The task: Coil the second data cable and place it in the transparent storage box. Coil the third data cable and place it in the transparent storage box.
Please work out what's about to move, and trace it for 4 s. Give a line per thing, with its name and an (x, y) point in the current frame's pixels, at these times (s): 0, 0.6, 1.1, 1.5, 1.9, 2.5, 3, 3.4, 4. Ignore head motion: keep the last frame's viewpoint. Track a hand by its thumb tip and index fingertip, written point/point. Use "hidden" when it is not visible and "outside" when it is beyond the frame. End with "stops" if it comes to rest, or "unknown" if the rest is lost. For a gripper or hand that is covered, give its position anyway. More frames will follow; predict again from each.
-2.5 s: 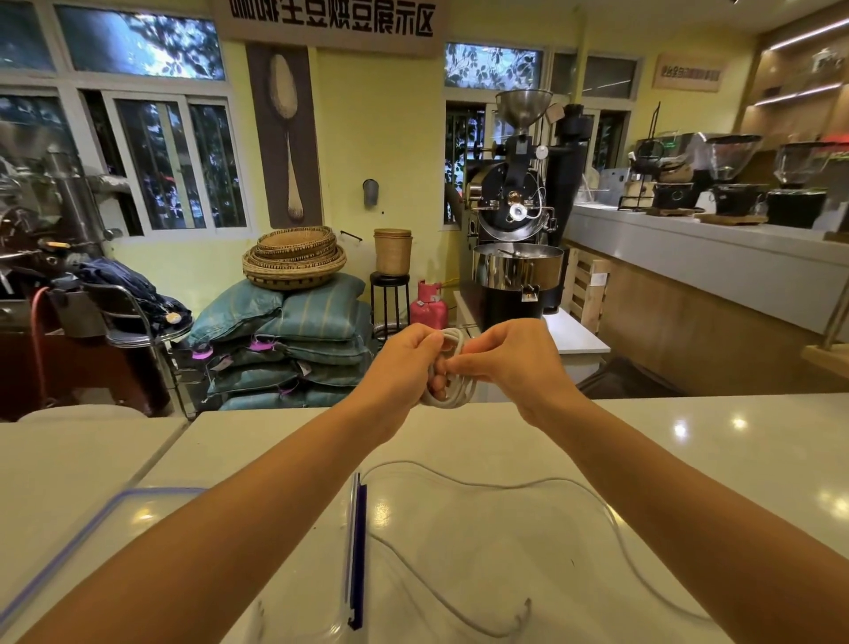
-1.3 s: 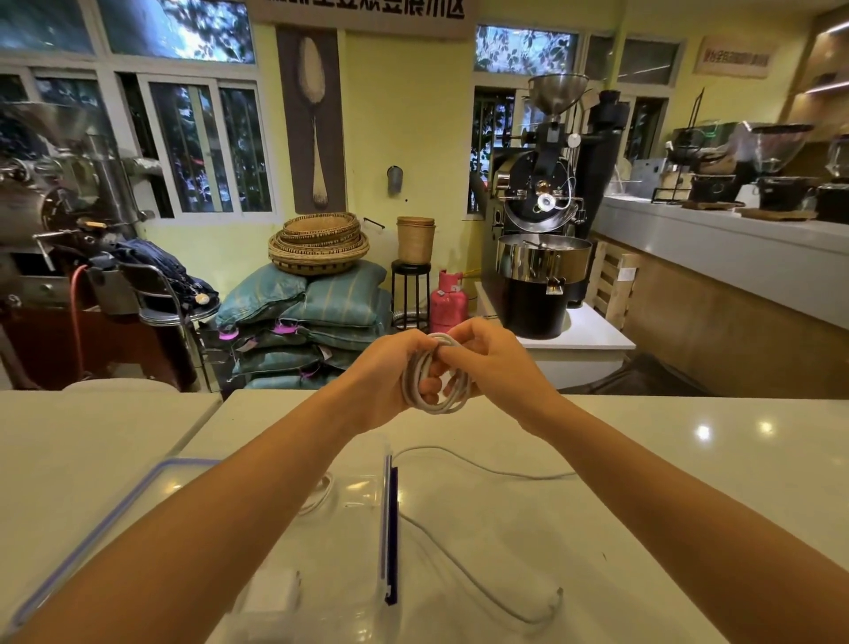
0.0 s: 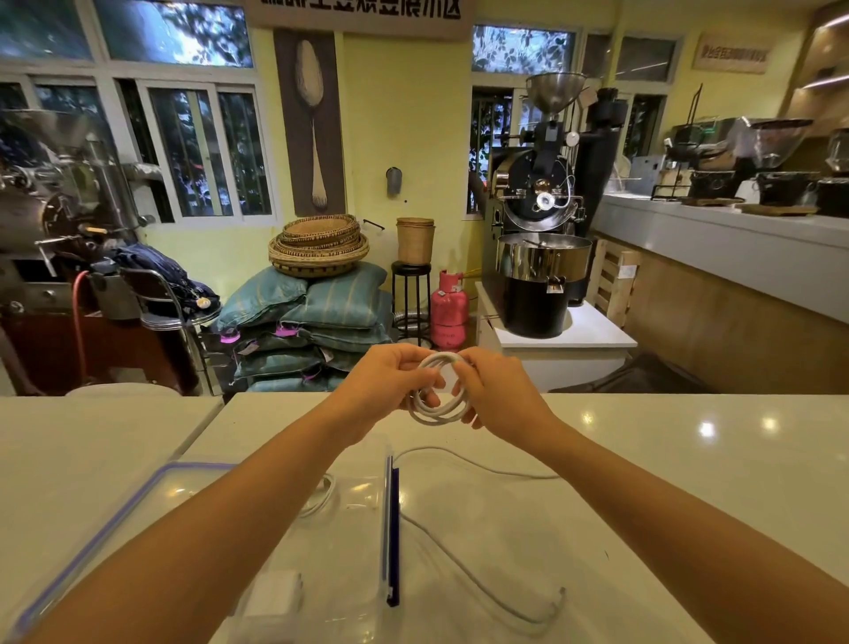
white data cable: (439, 389) (411, 406) (333, 478) (353, 487) (351, 495) (350, 501) (358, 494) stops
left hand: (441, 369)/(454, 363) (406, 372)/(418, 376) (326, 449)/(322, 450) (337, 461)/(335, 454) (338, 467)/(338, 463) (341, 477)/(337, 477) (338, 451)/(336, 453) (424, 425)/(426, 432) (521, 470)/(524, 480)
right hand: (456, 353)/(450, 363) (418, 365)/(410, 371) (326, 439)/(334, 438) (356, 461)/(355, 449) (361, 470)/(359, 460) (353, 461)/(351, 457) (372, 431)/(369, 417) (455, 444)/(450, 432) (489, 601)/(498, 598)

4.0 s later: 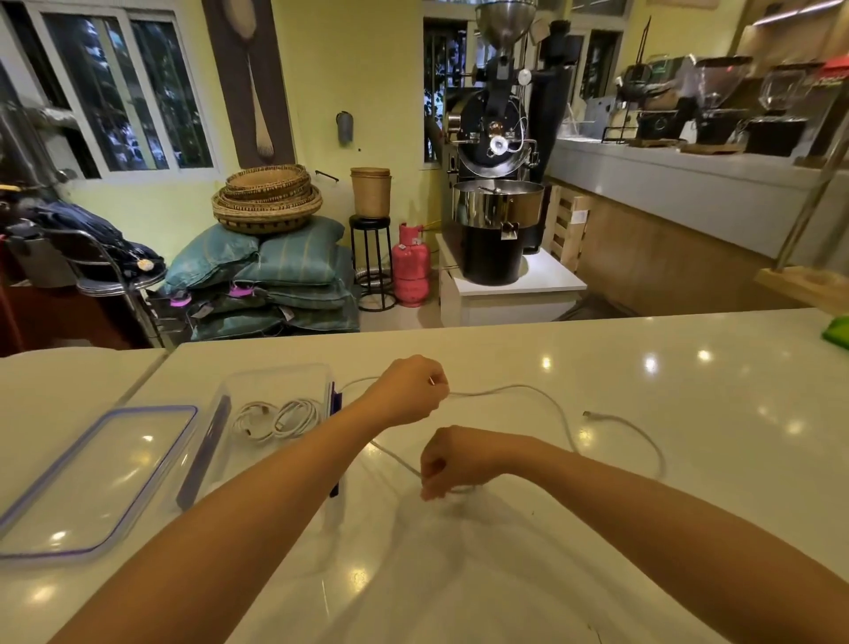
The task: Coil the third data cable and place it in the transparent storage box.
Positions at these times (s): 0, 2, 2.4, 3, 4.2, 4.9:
white data cable: (475, 393) (468, 266) (390, 337) (423, 290) (419, 244) (402, 255)
left hand: (443, 380)/(447, 390) (493, 199)/(506, 209) (435, 164)/(449, 174) (400, 266)/(396, 290) (436, 206)/(442, 235) (422, 235)/(413, 255)

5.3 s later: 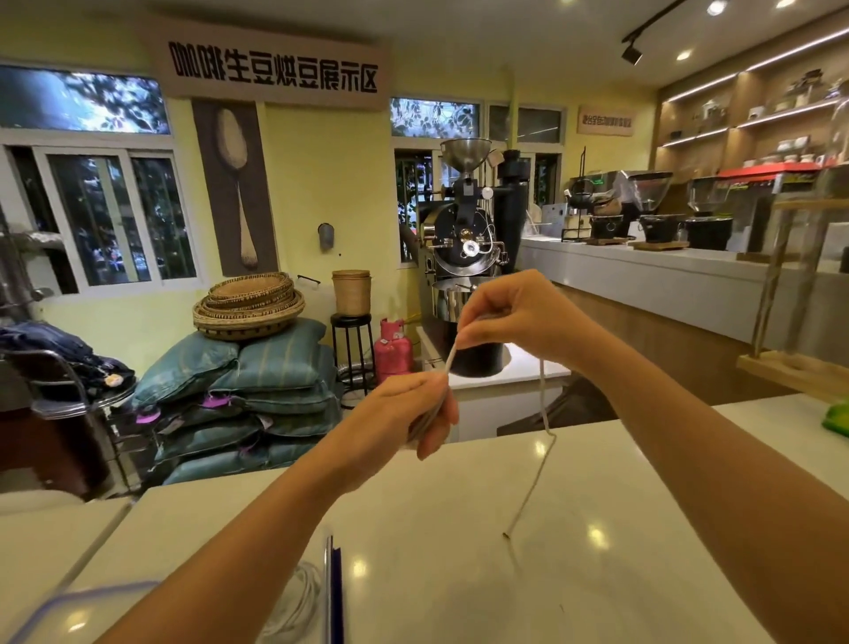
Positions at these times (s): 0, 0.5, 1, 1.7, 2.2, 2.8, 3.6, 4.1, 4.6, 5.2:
white data cable: (435, 398) (435, 390) (384, 409) (420, 499) (427, 416) (394, 421) (407, 464) (372, 450) (368, 482) (403, 488)
left hand: (450, 375)/(459, 424) (448, 338)/(466, 380) (408, 361)/(412, 395) (450, 443)/(451, 499) (433, 368)/(455, 401) (421, 417)/(417, 424) (409, 429)/(407, 473) (366, 396)/(375, 428) (389, 450)/(404, 482) (409, 451)/(410, 468)
right hand: (448, 338)/(458, 332) (419, 377)/(399, 390) (385, 469)/(379, 495) (437, 390)/(448, 385) (406, 417)/(406, 446) (404, 480)/(397, 483) (436, 408)/(430, 414) (367, 515)/(347, 486) (379, 488)/(375, 495) (418, 439)/(401, 451)

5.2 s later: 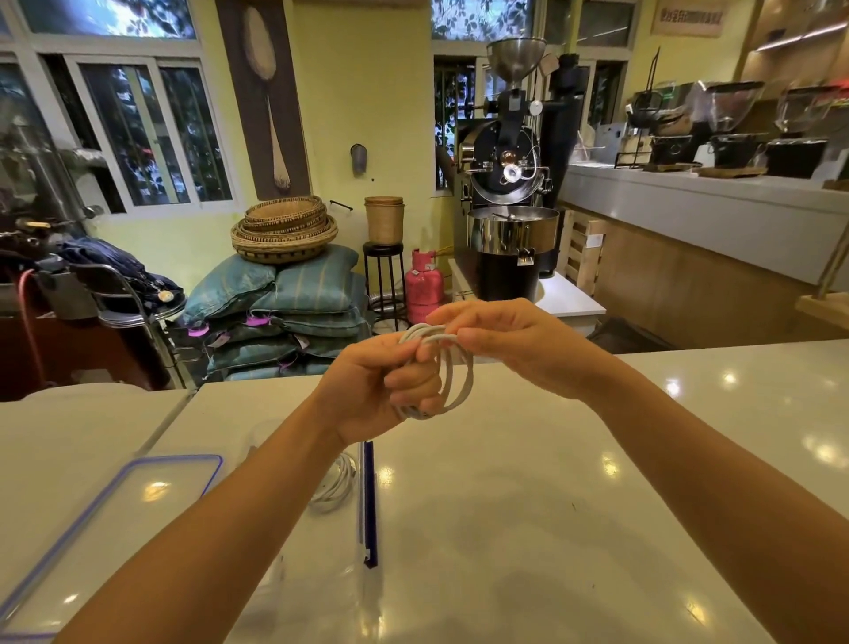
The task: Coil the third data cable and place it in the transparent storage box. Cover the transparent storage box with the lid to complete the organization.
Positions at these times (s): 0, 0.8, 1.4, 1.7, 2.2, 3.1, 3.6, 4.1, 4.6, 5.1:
white data cable: (435, 370) (436, 370) (407, 386) (374, 419) (304, 481) (312, 542) stops
clear lid with blue rim: (113, 534) (113, 534) (113, 534) (113, 534) (113, 534) (113, 534) (113, 534) (109, 548) (99, 517) (203, 410)
left hand: (441, 344)/(443, 359) (433, 333)/(452, 350) (400, 349)/(410, 359) (369, 380)/(385, 400) (310, 448)/(301, 439) (308, 512)/(300, 516) (94, 503)/(88, 493) (35, 566)/(44, 536) (0, 561)/(38, 533) (192, 372)/(230, 385)
right hand: (450, 338)/(433, 347) (433, 365)/(428, 362) (418, 364)/(422, 341) (370, 390)/(377, 374) (298, 441)/(305, 428) (312, 524)/(319, 497) (142, 483)/(166, 445) (114, 529)/(163, 507) (160, 482)/(171, 454) (189, 345)/(205, 331)

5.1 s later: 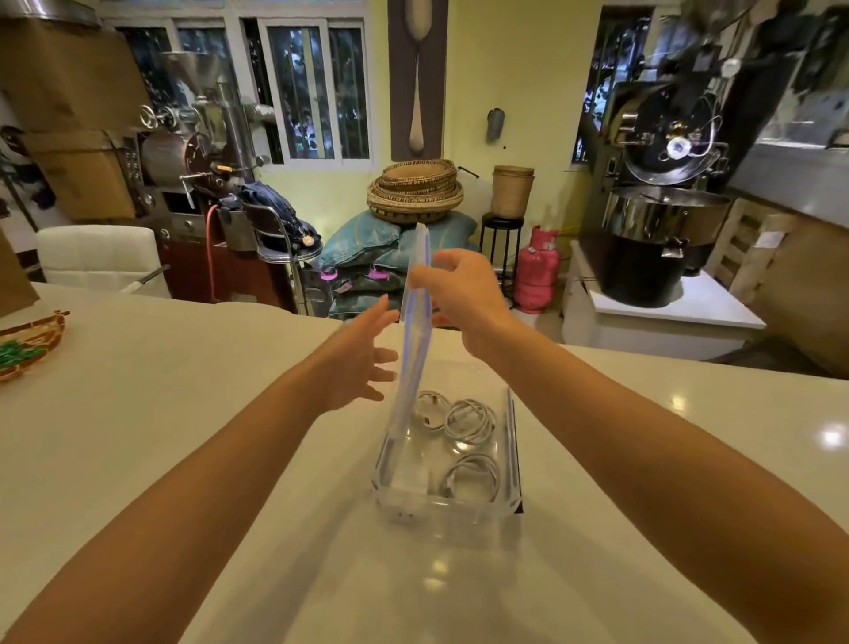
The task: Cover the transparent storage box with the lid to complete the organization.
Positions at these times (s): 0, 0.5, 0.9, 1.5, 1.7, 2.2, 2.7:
clear lid with blue rim: (415, 332) (494, 351) (462, 370) (450, 414) (448, 417) (445, 420) (446, 430)
left hand: (390, 300)/(406, 320) (467, 300)/(489, 305) (418, 336)/(429, 342) (412, 378)/(421, 387) (410, 381)/(417, 394) (406, 384)/(418, 393) (410, 390)/(422, 401)
right hand: (403, 274)/(410, 265) (437, 322)/(457, 281) (503, 341)/(503, 341) (471, 396)/(489, 378) (466, 401)/(496, 379) (462, 405)/(486, 380) (464, 414)/(490, 384)

